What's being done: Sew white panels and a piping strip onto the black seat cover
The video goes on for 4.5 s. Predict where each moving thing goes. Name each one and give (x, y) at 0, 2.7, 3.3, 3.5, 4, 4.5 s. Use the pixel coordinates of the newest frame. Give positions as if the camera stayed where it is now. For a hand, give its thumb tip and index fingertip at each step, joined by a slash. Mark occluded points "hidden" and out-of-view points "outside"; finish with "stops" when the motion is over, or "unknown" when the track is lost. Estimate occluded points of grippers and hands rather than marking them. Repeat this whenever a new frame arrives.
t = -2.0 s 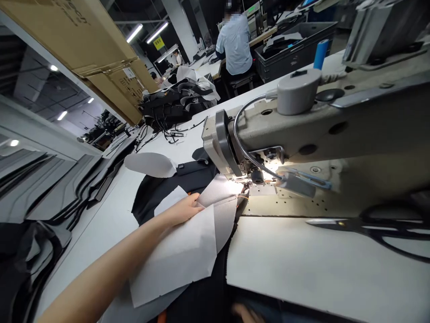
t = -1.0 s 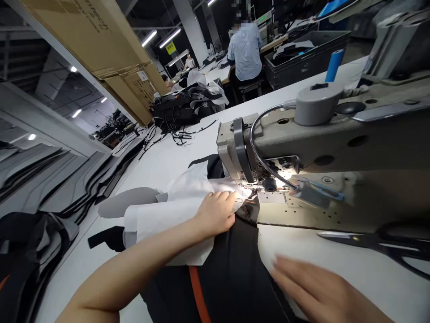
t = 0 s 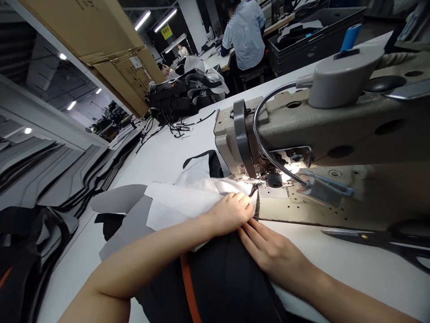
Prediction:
black seat cover with orange stripe: (212, 262) (223, 261) (231, 257) (233, 254) (230, 251) (238, 253)
white fabric panel: (191, 202) (196, 201) (200, 198) (202, 196) (199, 196) (203, 194)
left hand: (246, 210)/(244, 211) (240, 218)/(252, 206) (247, 213)/(256, 196) (245, 211)/(255, 191) (240, 207)/(254, 193) (242, 213)/(254, 196)

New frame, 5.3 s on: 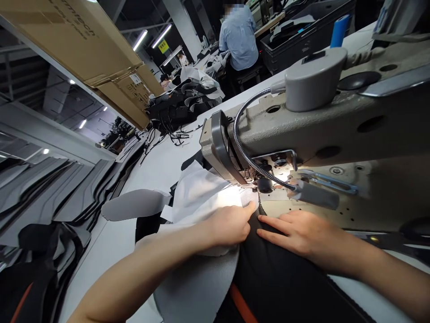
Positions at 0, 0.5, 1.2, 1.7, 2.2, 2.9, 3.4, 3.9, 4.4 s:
black seat cover with orange stripe: (245, 262) (245, 255) (237, 262) (230, 268) (229, 266) (217, 277) (210, 283) (201, 259) (204, 257)
white fabric panel: (205, 202) (203, 199) (199, 205) hidden hidden (197, 208) (186, 212) (202, 209) (199, 218)
left hand: (244, 226)/(253, 207) (245, 221)/(253, 196) (240, 231)/(252, 208) unknown
right hand: (287, 232)/(259, 229) (292, 223)/(262, 221) (302, 264)/(266, 264) (261, 275)/(243, 263) (284, 274)/(246, 263) (252, 259)/(236, 258) (192, 238)/(174, 214) (195, 257)/(190, 246) (236, 270)/(223, 252)

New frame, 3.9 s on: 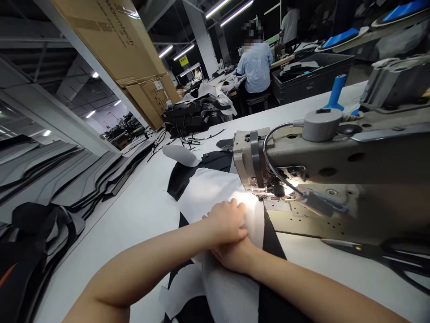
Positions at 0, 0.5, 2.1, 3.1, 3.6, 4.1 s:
black seat cover with orange stripe: (215, 247) (221, 241) (223, 243) (222, 243) (225, 245) (224, 246)
white fabric panel: (218, 205) (223, 205) (229, 212) (224, 215) stops
left hand: (246, 236)/(243, 220) (239, 207)/(235, 209) (261, 210)/(257, 221) (255, 214)/(262, 206) (261, 218)/(260, 200) (261, 220)/(257, 205)
right hand: (210, 245)/(204, 236) (244, 261)/(234, 244) (247, 247)/(236, 243) (252, 249)/(242, 242) (262, 247)/(252, 249) (281, 220)/(266, 208)

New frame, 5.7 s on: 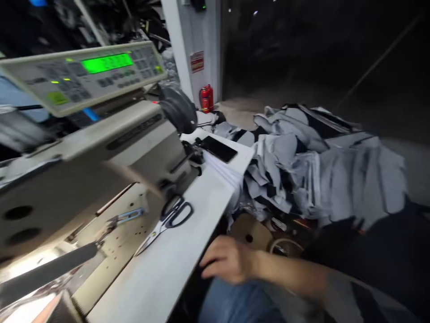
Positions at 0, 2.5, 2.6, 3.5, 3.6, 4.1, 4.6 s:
black seat cover with orange stripe: (62, 312) hidden hidden hidden hidden hidden outside
white fabric panel: (30, 312) (30, 312) (30, 312) (30, 312) (30, 312) (30, 312) outside

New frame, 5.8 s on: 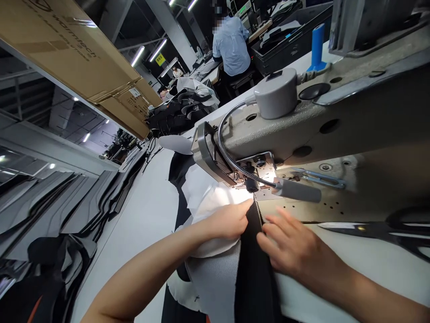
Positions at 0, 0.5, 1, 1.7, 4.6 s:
black seat cover with orange stripe: (225, 247) (221, 250) (217, 250) (209, 253) (207, 246)
white fabric panel: (212, 205) (213, 202) (211, 200) (210, 196) (205, 181)
piping strip: (265, 238) (260, 221) (264, 231) (256, 242) (256, 218)
right hand: (268, 250)/(258, 240) (254, 254)/(241, 238) (274, 284)/(236, 257) (229, 287)/(218, 270) (240, 259)/(228, 245)

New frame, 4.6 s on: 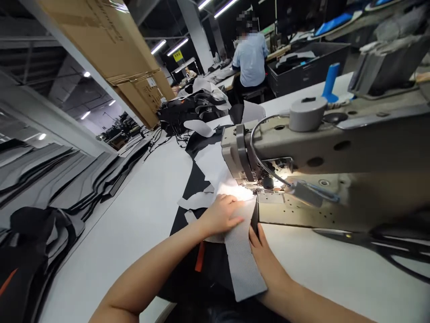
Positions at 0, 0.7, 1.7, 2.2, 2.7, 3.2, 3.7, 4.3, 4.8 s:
black seat cover with orange stripe: (212, 233) (215, 218) (211, 208) (212, 208) (212, 210) (213, 212) (216, 211) (215, 207) (216, 203)
white fabric panel: (218, 175) (222, 171) (217, 168) (216, 163) (217, 163) (215, 162) (215, 162) (216, 161) (215, 155)
piping strip: (259, 215) (257, 211) (256, 200) (259, 211) (262, 226) (259, 229) (260, 226) (259, 214) (259, 207)
left hand: (243, 218)/(245, 204) (241, 199)/(237, 204) (244, 198)/(248, 202) (240, 225)/(252, 209) (252, 216)/(252, 215) (246, 209)/(247, 211) (250, 209)/(249, 213) (250, 219)/(256, 215) (251, 206)/(257, 203)
right hand: (239, 250)/(229, 235) (243, 257)/(236, 248) (270, 225)/(250, 218) (268, 228)/(266, 234) (210, 272)/(201, 253) (268, 248)/(255, 233) (258, 251)/(253, 255) (237, 249)/(224, 239) (247, 233)/(236, 226)

